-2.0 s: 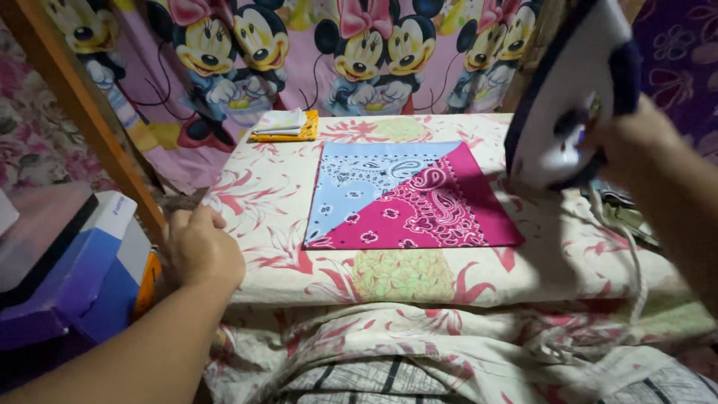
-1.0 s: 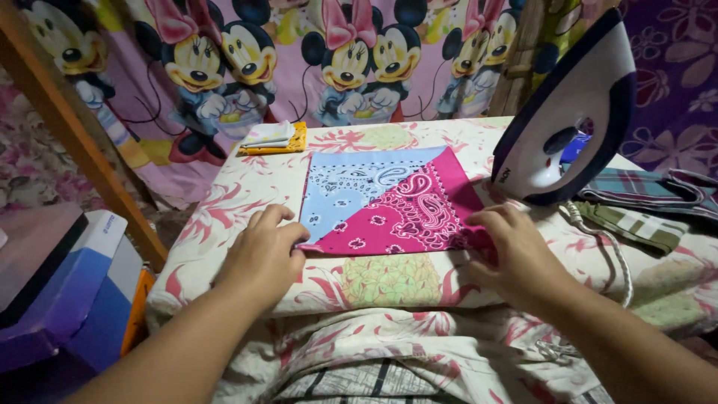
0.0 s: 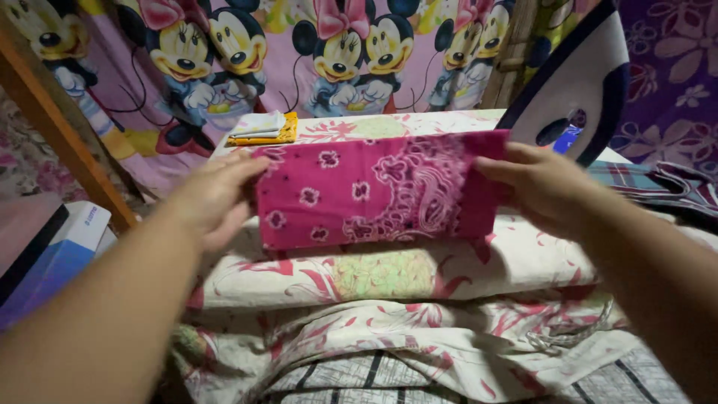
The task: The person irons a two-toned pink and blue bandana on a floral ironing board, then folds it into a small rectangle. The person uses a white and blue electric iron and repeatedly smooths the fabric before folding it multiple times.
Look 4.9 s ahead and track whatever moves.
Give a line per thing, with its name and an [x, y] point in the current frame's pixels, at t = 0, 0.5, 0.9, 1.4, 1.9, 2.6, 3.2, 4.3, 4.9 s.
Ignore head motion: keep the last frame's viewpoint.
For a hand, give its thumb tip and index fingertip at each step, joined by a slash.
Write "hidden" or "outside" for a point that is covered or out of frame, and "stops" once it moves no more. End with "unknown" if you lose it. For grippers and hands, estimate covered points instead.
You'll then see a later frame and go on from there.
pink and blue bandana: [378, 189] [379, 212] [380, 216] [381, 216] [382, 217] [383, 222] [373, 187] [379, 212] [385, 209]
left hand: [261, 161]/[269, 156] [296, 194]/[287, 204] [297, 199]/[285, 197] [293, 197]/[284, 197] [288, 208]/[281, 203] [365, 214]/[359, 184] [309, 173]/[298, 150] [261, 246]/[262, 232] [296, 237]/[295, 228]
right hand: [482, 159]/[468, 156] [461, 180]/[468, 183] [457, 180]/[469, 184] [457, 181]/[468, 184] [453, 185]/[467, 187] [390, 208]/[393, 183] [446, 166]/[441, 154] [476, 225]/[468, 209] [488, 226]/[472, 213]

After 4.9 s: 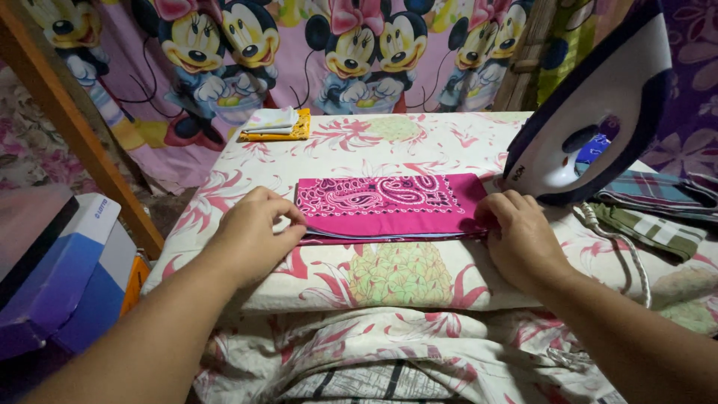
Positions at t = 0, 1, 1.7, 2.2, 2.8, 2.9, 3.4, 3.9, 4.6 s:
pink and blue bandana: [390, 208] [382, 208] [381, 192] [363, 84] [378, 221] [372, 212] [376, 207] [374, 199] [374, 197]
left hand: [301, 233]/[300, 223] [309, 180]/[308, 185] [302, 172]/[301, 175] [267, 48]/[262, 43] [258, 242]/[261, 248] [263, 208]/[271, 210] [295, 184]/[290, 195] [292, 174]/[280, 173] [289, 178]/[282, 177]
right hand: [494, 227]/[479, 214] [439, 231]/[448, 199] [453, 159]/[445, 161] [456, 38]/[454, 22] [509, 253]/[493, 246] [498, 213]/[482, 213] [455, 186]/[458, 193] [449, 173]/[462, 182] [445, 177]/[460, 183]

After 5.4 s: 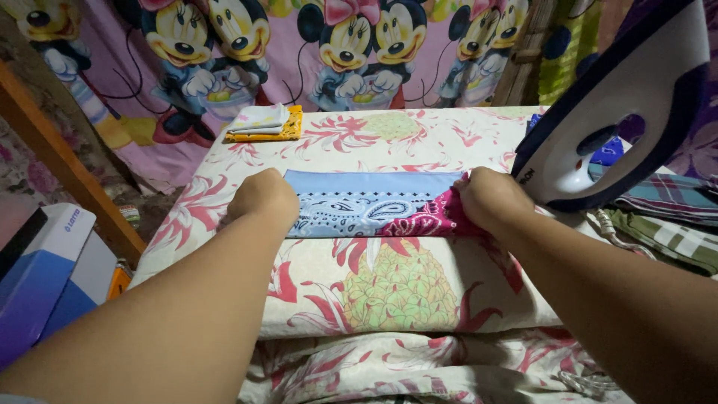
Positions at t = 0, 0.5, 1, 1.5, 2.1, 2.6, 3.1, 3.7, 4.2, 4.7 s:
left hand: [281, 183]/[267, 177] [287, 199]/[253, 193] [283, 208]/[268, 200] [283, 208]/[267, 200] [410, 217]/[408, 193] [387, 218]/[380, 184] [385, 223]/[375, 184] [364, 217]/[347, 179] [336, 220]/[315, 181] [340, 219]/[318, 182]
right hand: [456, 182]/[470, 188] [462, 190]/[485, 188] [466, 198]/[476, 189] [466, 198]/[478, 191] [466, 200]/[473, 192] [464, 198]/[471, 192] [435, 195]/[434, 182] [423, 207]/[427, 182] [408, 206]/[410, 196] [437, 262]/[451, 214]

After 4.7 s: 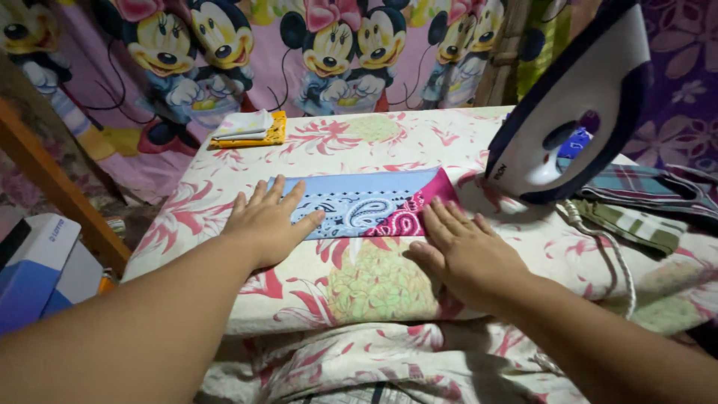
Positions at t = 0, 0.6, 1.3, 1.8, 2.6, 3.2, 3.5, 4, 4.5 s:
white and blue electric iron: [572, 114] [572, 114] [536, 95] [439, 190] [339, 196] [438, 192] [428, 189] [417, 188] [309, 192]
left hand: [321, 216]/[299, 182] [374, 256]/[377, 230] [369, 265]/[371, 239] [265, 214]/[226, 221] [204, 222]/[193, 208] [194, 218]/[188, 204] [196, 217]/[190, 205] [197, 216]/[191, 202] [201, 221]/[185, 207]
right hand: [412, 253]/[426, 208] [564, 187]/[578, 191] [558, 113]/[568, 93] [435, 166]/[419, 149] [337, 167]/[318, 159] [442, 167]/[419, 152] [434, 159]/[414, 151] [425, 161]/[399, 149] [297, 163]/[287, 147]

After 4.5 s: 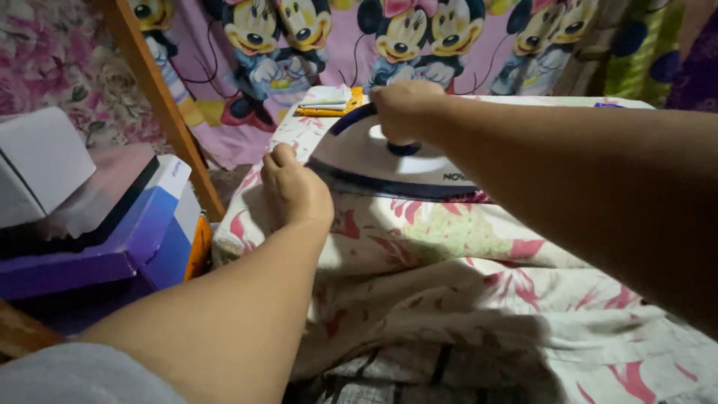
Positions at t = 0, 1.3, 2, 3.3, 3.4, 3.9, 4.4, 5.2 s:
white and blue electric iron: [393, 157] [528, 169] [430, 168] [427, 149] [450, 151] [561, 165] [428, 161] [416, 164]
left hand: [300, 168]/[290, 154] [335, 171]/[321, 177] [299, 170]/[297, 159] [334, 181]/[318, 183] [333, 179]/[318, 184] [339, 171]/[320, 191] [311, 164]/[306, 173] [299, 169]/[292, 166]
right hand: [390, 126]/[380, 112] [541, 142]/[515, 130] [430, 145]/[411, 131] [420, 118]/[413, 102] [449, 117]/[443, 105] [567, 139]/[552, 120] [430, 131]/[409, 110] [420, 133]/[398, 122]

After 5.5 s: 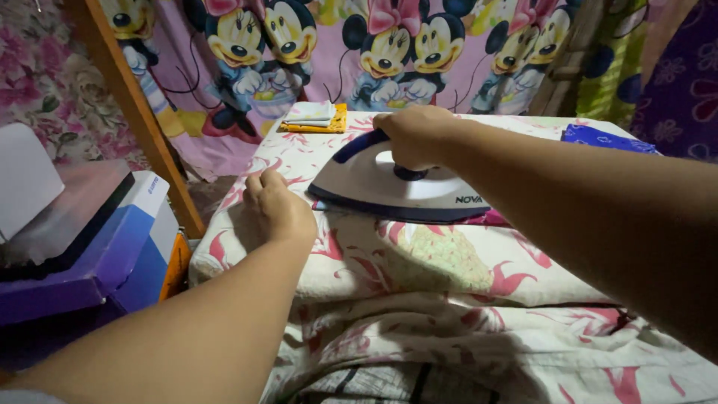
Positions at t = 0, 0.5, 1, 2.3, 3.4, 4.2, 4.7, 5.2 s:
white and blue electric iron: [401, 181] [409, 183] [432, 186] [514, 199] [445, 184] [536, 195] [474, 196] [395, 170]
left hand: [282, 192]/[281, 181] [285, 195]/[277, 179] [287, 192]/[282, 181] [317, 199]/[306, 207] [316, 198]/[307, 206] [317, 199]/[307, 207] [299, 181]/[291, 190] [279, 170]/[266, 175]
right hand: [403, 152]/[380, 135] [412, 152]/[389, 142] [436, 149]/[417, 144] [487, 151]/[513, 164] [415, 140]/[429, 138] [513, 153]/[525, 148] [477, 175]/[461, 161] [392, 148]/[381, 133]

